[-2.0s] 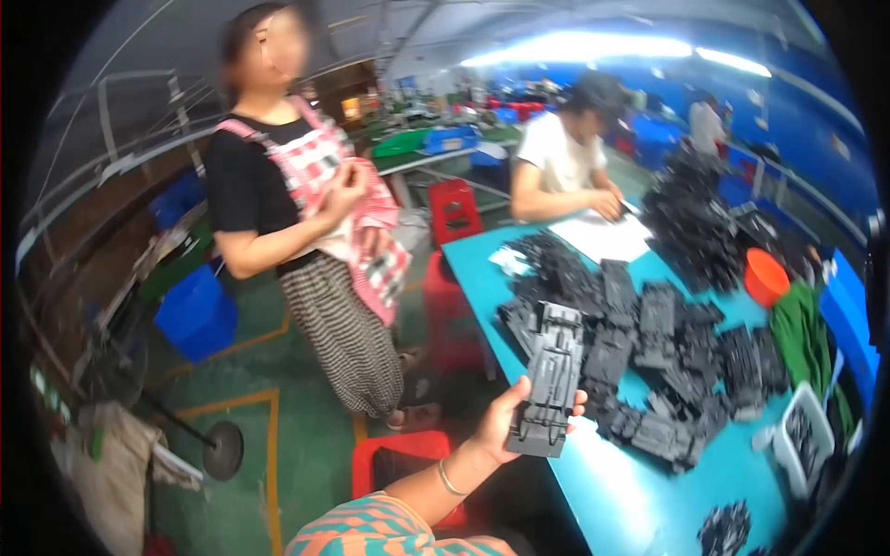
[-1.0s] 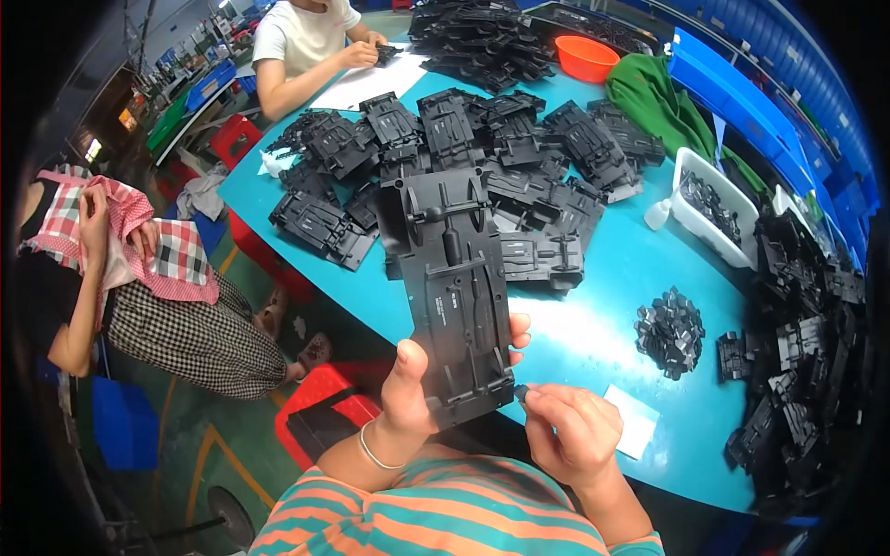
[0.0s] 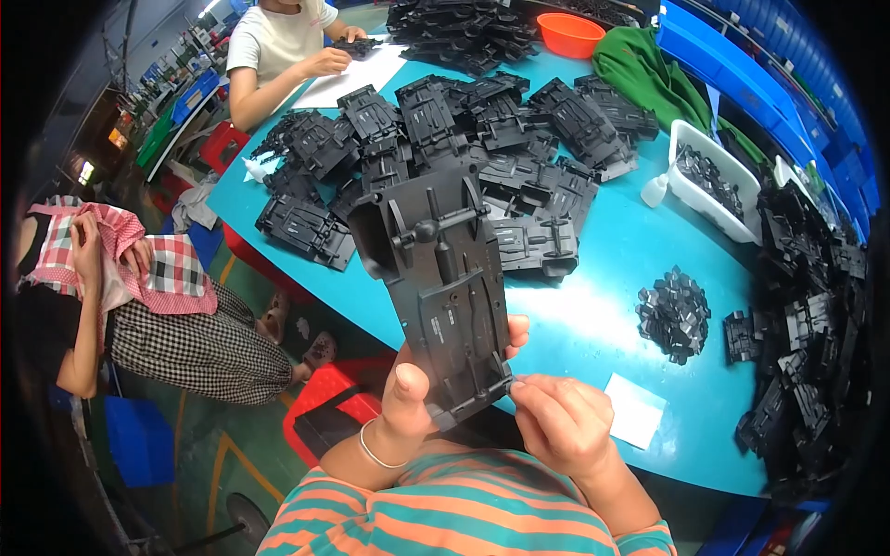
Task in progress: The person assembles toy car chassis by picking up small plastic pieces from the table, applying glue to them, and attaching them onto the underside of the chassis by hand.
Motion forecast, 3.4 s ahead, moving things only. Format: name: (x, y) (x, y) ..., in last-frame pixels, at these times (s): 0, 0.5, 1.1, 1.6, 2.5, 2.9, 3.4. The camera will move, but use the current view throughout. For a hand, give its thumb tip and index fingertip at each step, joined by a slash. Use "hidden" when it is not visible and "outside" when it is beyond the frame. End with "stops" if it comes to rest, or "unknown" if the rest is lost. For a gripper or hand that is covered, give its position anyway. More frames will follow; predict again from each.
black toy car chassis: (444, 295) (455, 291) (445, 276) (403, 212) (385, 212) stops
left hand: (395, 374)/(497, 301) (418, 374)/(501, 296) (444, 283)/(458, 253) (437, 164)/(405, 126) (380, 113)/(348, 87) (473, 317)/(480, 283) (491, 326)/(484, 297)
right hand: (531, 396)/(522, 385) (542, 387)/(535, 370) (652, 385)/(653, 371) (664, 382)/(668, 366) (686, 349)/(698, 340) (689, 346)/(695, 332) (690, 345)/(693, 330)

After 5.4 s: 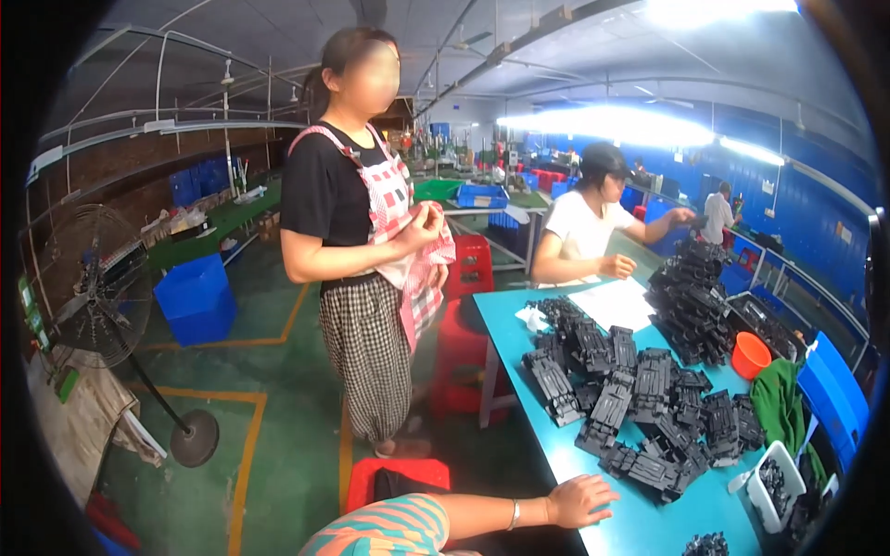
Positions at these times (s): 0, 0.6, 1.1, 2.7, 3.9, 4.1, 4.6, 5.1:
black toy car chassis: hidden hidden hidden hidden (653, 517) (638, 497) (644, 512) (649, 512)
left hand: (607, 513)/(615, 495) (637, 521)/(650, 513) outside/(762, 549) outside outside/(674, 514) (625, 510)/(651, 521) (635, 500)/(652, 527) (638, 503)/(653, 528)

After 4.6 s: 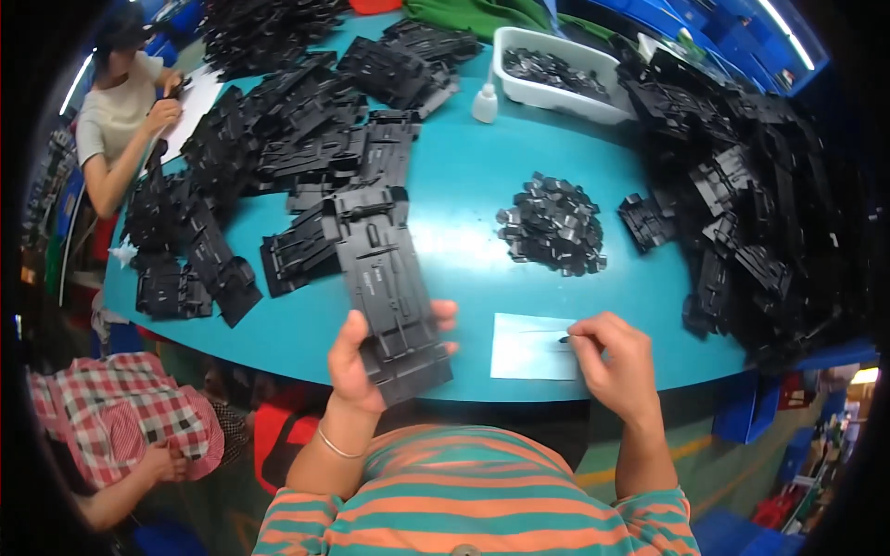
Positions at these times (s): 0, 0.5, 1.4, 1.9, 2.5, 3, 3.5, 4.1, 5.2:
black toy car chassis: (387, 295) (391, 290) (400, 293) (418, 268) (431, 273) (428, 277) (383, 292) (393, 293) (393, 295)
left hand: (349, 309)/(427, 286) (355, 312)/(429, 286) (364, 314)/(438, 290) (401, 303)/(462, 291) (410, 275)/(457, 278) (410, 281)/(455, 280) (350, 312)/(427, 287) (359, 317)/(433, 290) (359, 317)/(432, 290)
right hand: (580, 337)/(577, 334) (562, 343)/(561, 340) (573, 341)/(571, 339) (581, 331)/(587, 334) (583, 338)/(578, 323) (574, 325)/(578, 321) (579, 326)/(581, 326) (565, 336)/(567, 336) (584, 326)/(577, 326)

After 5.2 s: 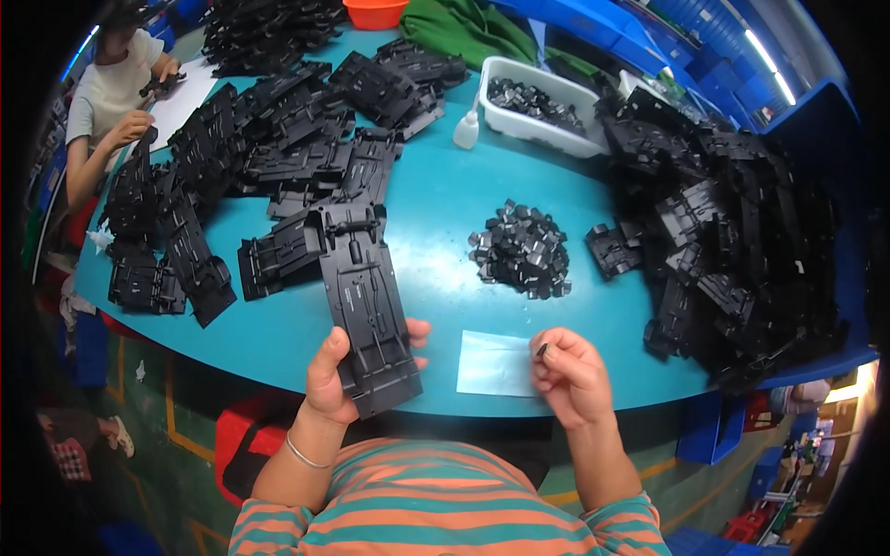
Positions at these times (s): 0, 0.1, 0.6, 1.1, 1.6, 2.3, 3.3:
black toy car chassis: (366, 309) (367, 309) (363, 305) (376, 304) (379, 301) (382, 297) (365, 305)
small black plastic piece: (541, 350) (541, 347) (539, 347) (406, 419) (397, 412) (392, 406) hidden
left hand: (333, 327)/(402, 307) (334, 328)/(402, 304) (334, 325)/(403, 307) (362, 337)/(413, 302) unknown
right hand: (548, 346)/(542, 346) (549, 344)/(543, 348) (546, 344)/(539, 345) (422, 413)/(410, 411) (421, 407)/(402, 406) (417, 408)/(398, 404) (584, 286)/(586, 278)

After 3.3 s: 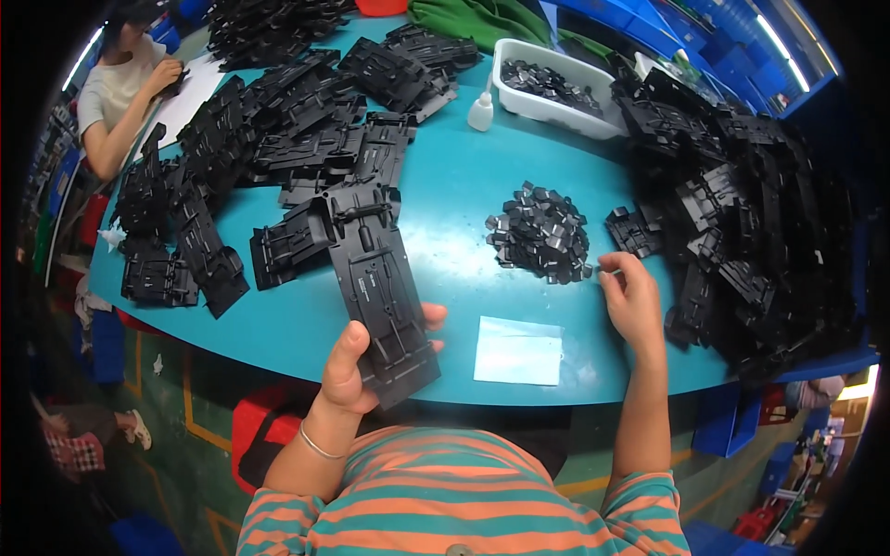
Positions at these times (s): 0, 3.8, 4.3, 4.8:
black toy car chassis: (380, 292) (404, 268) (353, 289) (360, 290)
small white glue bottle: (481, 111) hidden (604, 349) (633, 353)
left hand: (352, 323)/(420, 293) (393, 280)/(440, 289) (339, 317)/(407, 297) (322, 316)/(395, 286)

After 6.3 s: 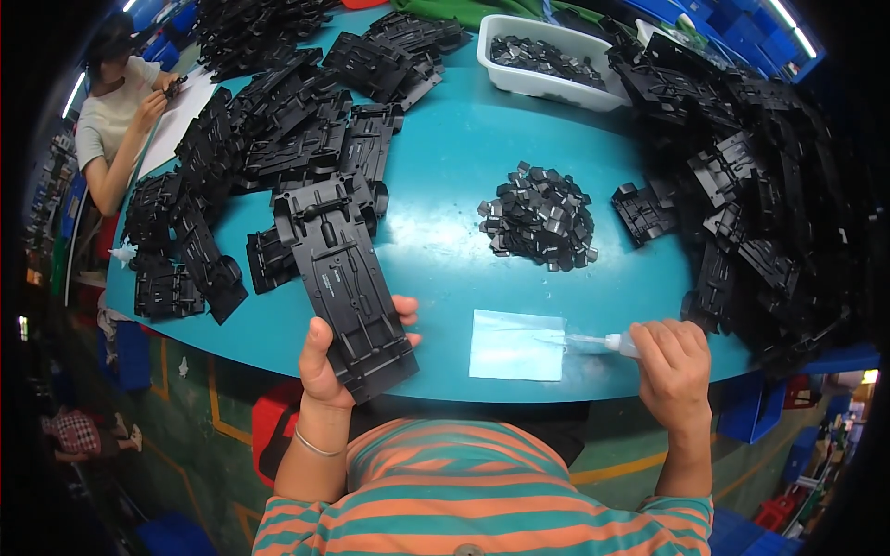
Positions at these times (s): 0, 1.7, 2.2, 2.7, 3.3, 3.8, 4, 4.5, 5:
black toy car chassis: hidden (406, 260) (390, 233) (389, 268) (395, 267) (401, 266) (395, 268) (390, 275) (330, 287)
small white glue bottle: (627, 343) (516, 108) (462, 110) stops
right hand: (645, 350)/(641, 328) (554, 121)/(555, 114) unknown

